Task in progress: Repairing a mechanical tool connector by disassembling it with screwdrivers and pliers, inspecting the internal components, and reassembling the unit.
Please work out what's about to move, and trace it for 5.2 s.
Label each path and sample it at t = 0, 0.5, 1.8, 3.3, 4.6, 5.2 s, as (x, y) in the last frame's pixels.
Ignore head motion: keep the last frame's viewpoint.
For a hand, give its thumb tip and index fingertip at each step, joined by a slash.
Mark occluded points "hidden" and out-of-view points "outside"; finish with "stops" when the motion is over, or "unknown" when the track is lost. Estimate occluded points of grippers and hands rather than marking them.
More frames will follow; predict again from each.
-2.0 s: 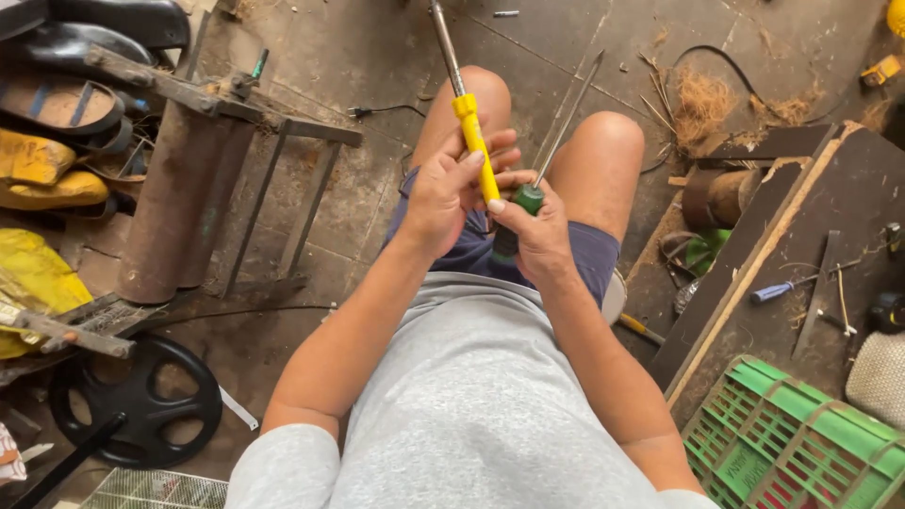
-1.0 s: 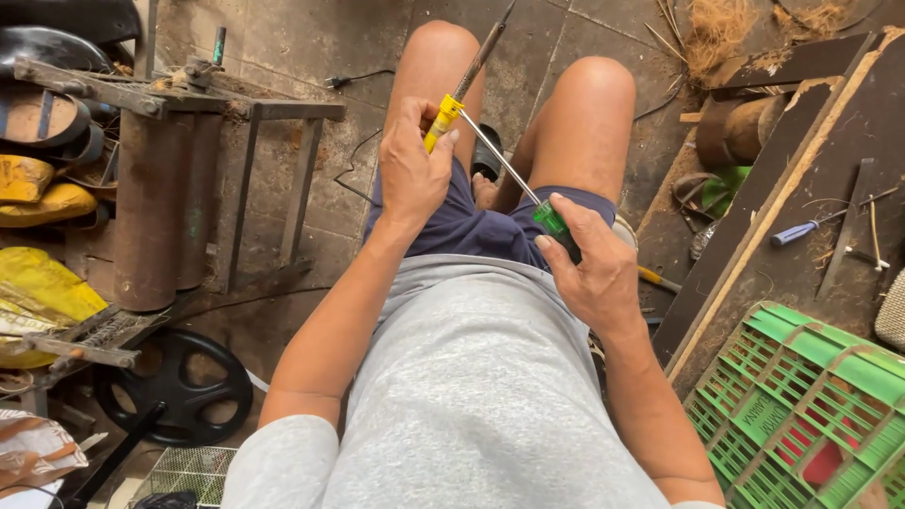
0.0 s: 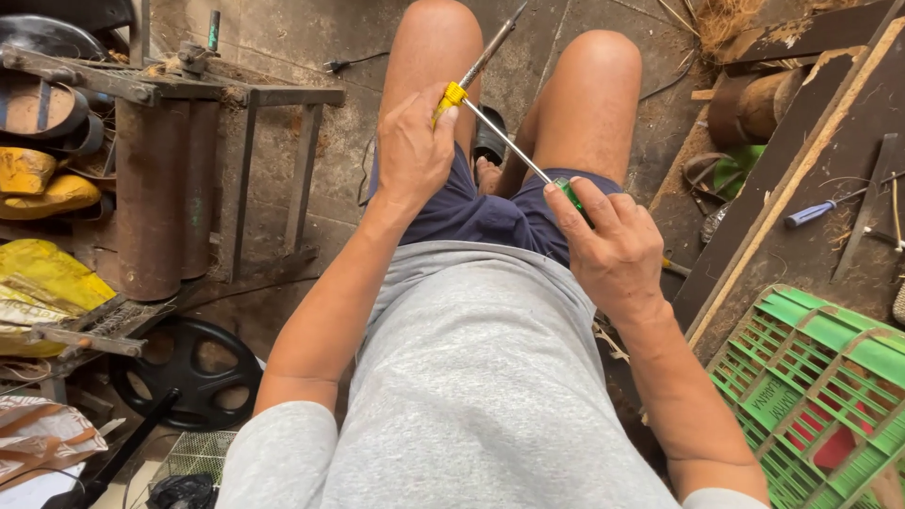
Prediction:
yellow soldering iron: (454, 95) (457, 99) (456, 87) outside hidden hidden
green-handled screwdriver: (557, 188) (561, 180) (547, 175) outside hidden outside
left hand: (449, 108)/(454, 94) (451, 109)/(455, 93) (450, 97)/(451, 80) (872, 83)/(857, 66) unknown
right hand: (584, 203)/(550, 191) (589, 193)/(559, 179) (557, 188)/(543, 162) outside unknown

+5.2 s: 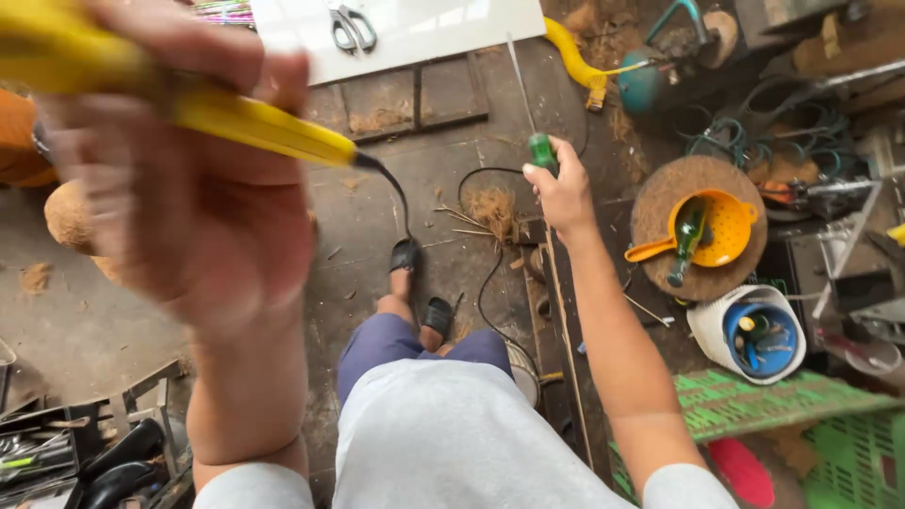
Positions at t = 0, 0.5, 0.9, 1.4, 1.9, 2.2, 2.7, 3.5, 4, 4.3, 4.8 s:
yellow soldering iron: (127, 78) outside outside outside outside outside outside stops
green-handled screwdriver: (539, 144) (437, 34) (407, 3) (405, 12) stops
black power cord with plug: hidden hidden hidden (634, 11) outside outside outside outside outside outside outside
left hand: (204, 103)/(183, 34) outside outside outside outside outside outside outside outside outside outside
right hand: (529, 168)/(537, 145) (439, 48)/(440, 23) (424, 5)/outside (634, 13)/(640, 21) outside outside outside outside outside outside outside

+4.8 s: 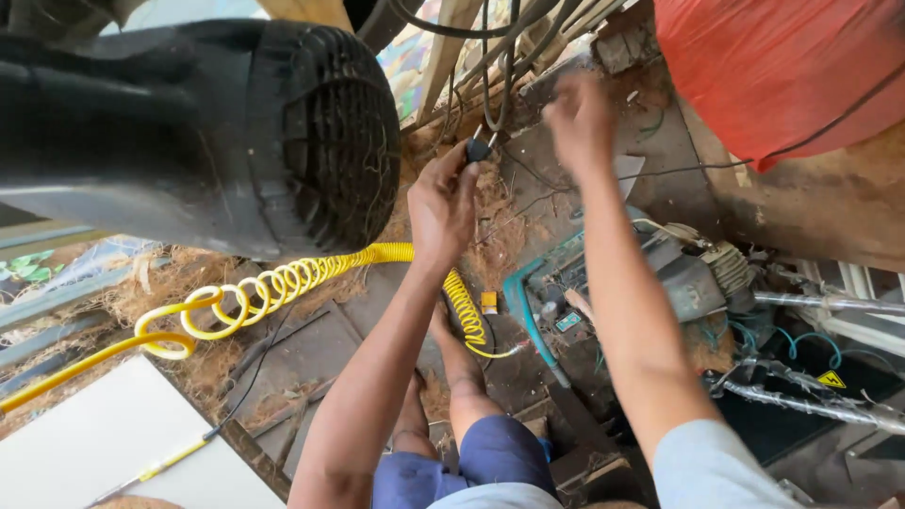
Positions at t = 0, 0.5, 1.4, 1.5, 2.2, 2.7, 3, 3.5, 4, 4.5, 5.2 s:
yellow soldering iron: (156, 471) (156, 471) (156, 471) (156, 471) (156, 471) (156, 471) (158, 454) (158, 448) (197, 389) (158, 470) (155, 479)
black power cord with plug: (477, 148) (489, 150) (465, 208) (463, 208) (474, 172) hidden hidden hidden hidden hidden hidden
beige extension socket: (531, 79) (517, 105) (481, 192) (478, 195) (485, 156) hidden hidden hidden hidden hidden hidden
left hand: (476, 171)/(472, 150) (478, 167)/(480, 162) (462, 209)/(456, 209) (460, 210)/(457, 211) (450, 343)/(443, 312) outside outside outside outside outside outside
right hand: (548, 116)/(547, 94) (522, 120)/(515, 62) (501, 215)/(476, 165) (498, 218)/(475, 167) (501, 167)/(489, 126) (328, 333)/(330, 318) (192, 429)/(171, 415) (195, 433)/(164, 409) (223, 384)/(174, 356) (189, 460)/(154, 454) outside

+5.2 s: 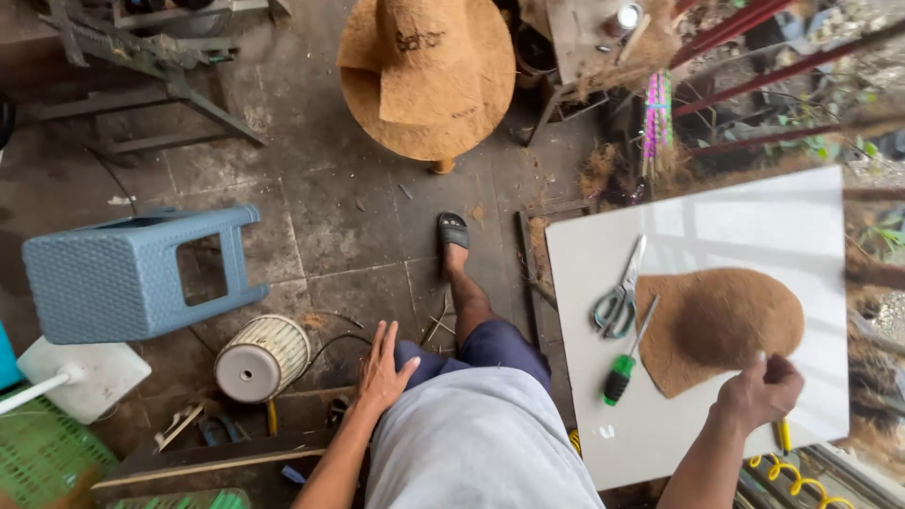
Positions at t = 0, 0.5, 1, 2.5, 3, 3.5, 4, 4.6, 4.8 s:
left hand: (417, 361)/(395, 326) (353, 261)/(338, 244) (220, 134)/(219, 129) (234, 31)/(233, 31) outside outside outside outside outside
right hand: (763, 349)/(771, 355) (514, 108)/(514, 98) outside/(292, 22) outside outside outside outside outside outside

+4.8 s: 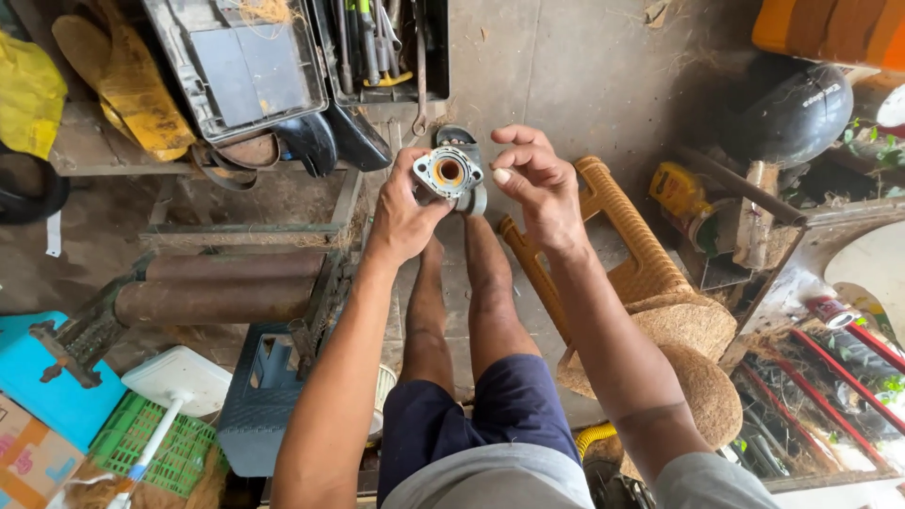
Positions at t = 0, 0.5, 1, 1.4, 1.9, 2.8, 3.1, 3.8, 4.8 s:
left hand: (449, 202)/(434, 155) (460, 201)/(451, 153) (457, 213)/(460, 166) (448, 208)/(462, 164) (448, 209)/(466, 178) (435, 210)/(447, 197) (439, 208)/(450, 194) (445, 197)/(458, 184) (457, 198)/(467, 186)
right hand: (495, 172)/(495, 166) (508, 168)/(507, 167) (474, 193)/(462, 191) (477, 195)/(463, 192) (478, 191)/(465, 190) (464, 187)/(454, 190) (469, 187)/(457, 188) (473, 172)/(458, 175) (465, 190)/(470, 177)

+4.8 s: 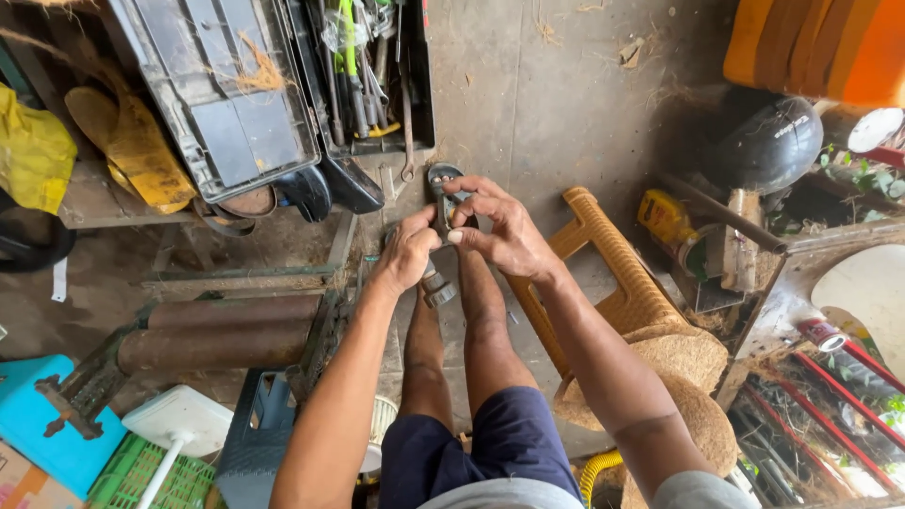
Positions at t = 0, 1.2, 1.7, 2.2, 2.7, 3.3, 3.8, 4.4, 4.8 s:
gray flanged metal connector: (441, 226) (414, 187) (364, 101) (398, 108) outside outside outside outside outside
left hand: (442, 240)/(453, 227) (435, 206)/(399, 180) (380, 119)/(349, 103) (412, 130)/(386, 114) (559, 2)/outside outside outside outside outside
right hand: (447, 238)/(451, 226) (433, 214)/(441, 203) (483, 235)/(489, 229) (556, 208)/(553, 204) outside outside outside outside outside

